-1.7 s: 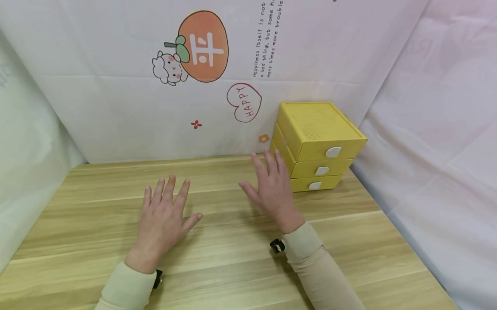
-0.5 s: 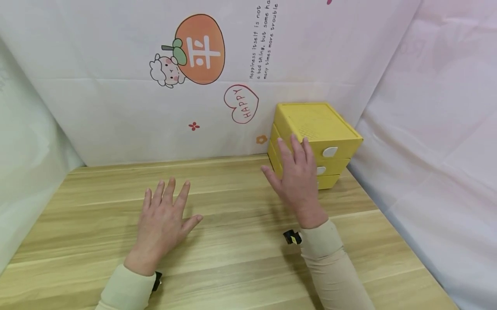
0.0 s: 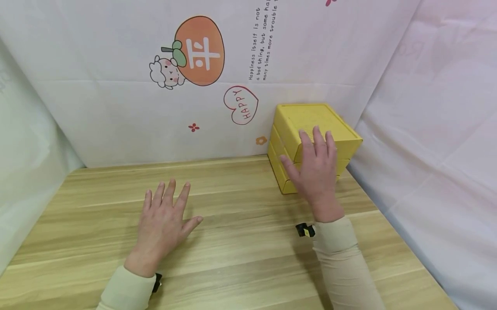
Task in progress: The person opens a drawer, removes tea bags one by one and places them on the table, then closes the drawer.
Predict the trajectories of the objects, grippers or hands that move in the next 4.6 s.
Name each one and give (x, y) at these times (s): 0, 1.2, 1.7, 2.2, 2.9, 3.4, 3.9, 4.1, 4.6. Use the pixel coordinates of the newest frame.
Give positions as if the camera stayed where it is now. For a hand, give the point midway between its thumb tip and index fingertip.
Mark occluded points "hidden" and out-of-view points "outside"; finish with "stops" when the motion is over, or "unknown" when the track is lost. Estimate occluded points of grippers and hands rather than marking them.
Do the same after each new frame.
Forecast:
yellow three-drawer organizer: (312, 146) (312, 146) (312, 146) (312, 147) (310, 149) (309, 149) (304, 151) (303, 152) (296, 154)
yellow drawer with white handle: (343, 150) (343, 150) (343, 150) (329, 151) (326, 154) (322, 156) (317, 158) (315, 159) (308, 161)
right hand: (297, 144) (355, 129) (362, 128) (360, 130) (358, 134) (353, 137) (347, 138) (344, 139) (338, 140)

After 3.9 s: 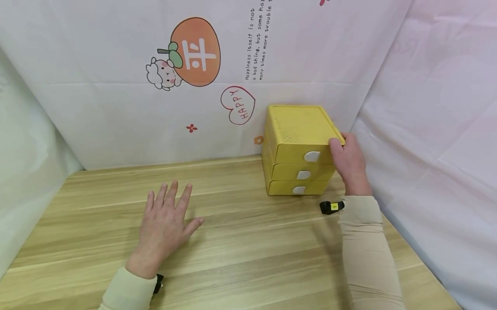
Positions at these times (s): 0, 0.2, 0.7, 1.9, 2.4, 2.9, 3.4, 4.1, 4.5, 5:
yellow three-drawer organizer: (301, 149) (299, 150) (292, 152) (277, 156) (271, 159) (264, 161) (256, 162) (249, 163) (246, 164) (242, 162)
yellow drawer with white handle: (309, 154) (306, 156) (300, 157) (283, 164) (279, 168) (271, 170) (264, 173) (256, 174) (254, 177) (245, 174)
right hand: (343, 136) (340, 137) (334, 138) (317, 142) (311, 144) (302, 145) (295, 146) (287, 147) (285, 148) (279, 147)

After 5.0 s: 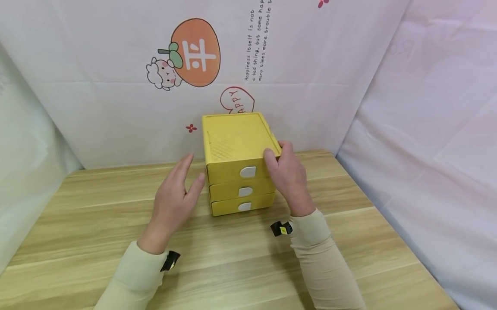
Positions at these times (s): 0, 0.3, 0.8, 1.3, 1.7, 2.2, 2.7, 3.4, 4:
yellow three-drawer organizer: (241, 162) (238, 163) (235, 164) (230, 164) (226, 165) (221, 164) (217, 163) (212, 160) (209, 159)
yellow drawer with white handle: (245, 171) (242, 171) (238, 173) (233, 173) (228, 173) (222, 172) (218, 171) (213, 167) (210, 166)
left hand: (202, 164) (203, 151) (209, 143) (205, 145) (200, 146) (193, 144) (189, 143) (184, 140) (180, 139)
right hand: (278, 147) (276, 147) (272, 148) (267, 148) (263, 148) (257, 146) (252, 146) (247, 144) (244, 142)

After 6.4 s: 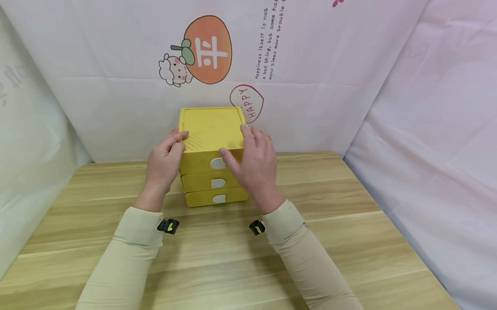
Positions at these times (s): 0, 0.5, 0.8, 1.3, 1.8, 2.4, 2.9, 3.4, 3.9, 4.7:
right hand: (237, 139) (222, 150) (216, 159) (214, 164) (216, 162) (218, 161) (219, 163) (218, 166) (219, 170) (221, 176)

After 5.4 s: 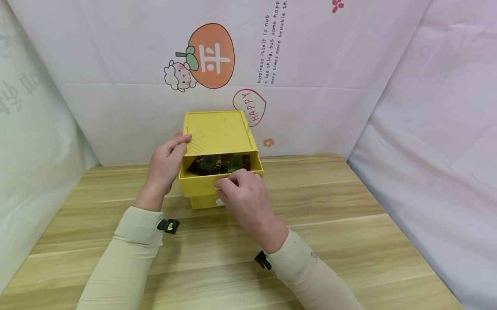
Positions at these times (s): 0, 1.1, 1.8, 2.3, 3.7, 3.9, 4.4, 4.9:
yellow drawer with white handle: (221, 176) (221, 181) (221, 185) (221, 188) (222, 194) stops
right hand: (225, 184) (226, 195) (226, 203) (225, 208) (226, 220) stops

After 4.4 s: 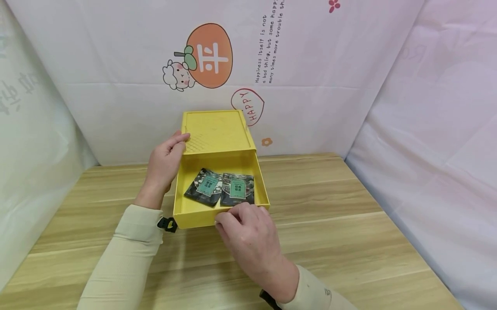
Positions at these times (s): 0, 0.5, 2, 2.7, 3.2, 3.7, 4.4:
right hand: (225, 220) (223, 221) (243, 166) (242, 186) (243, 191) stops

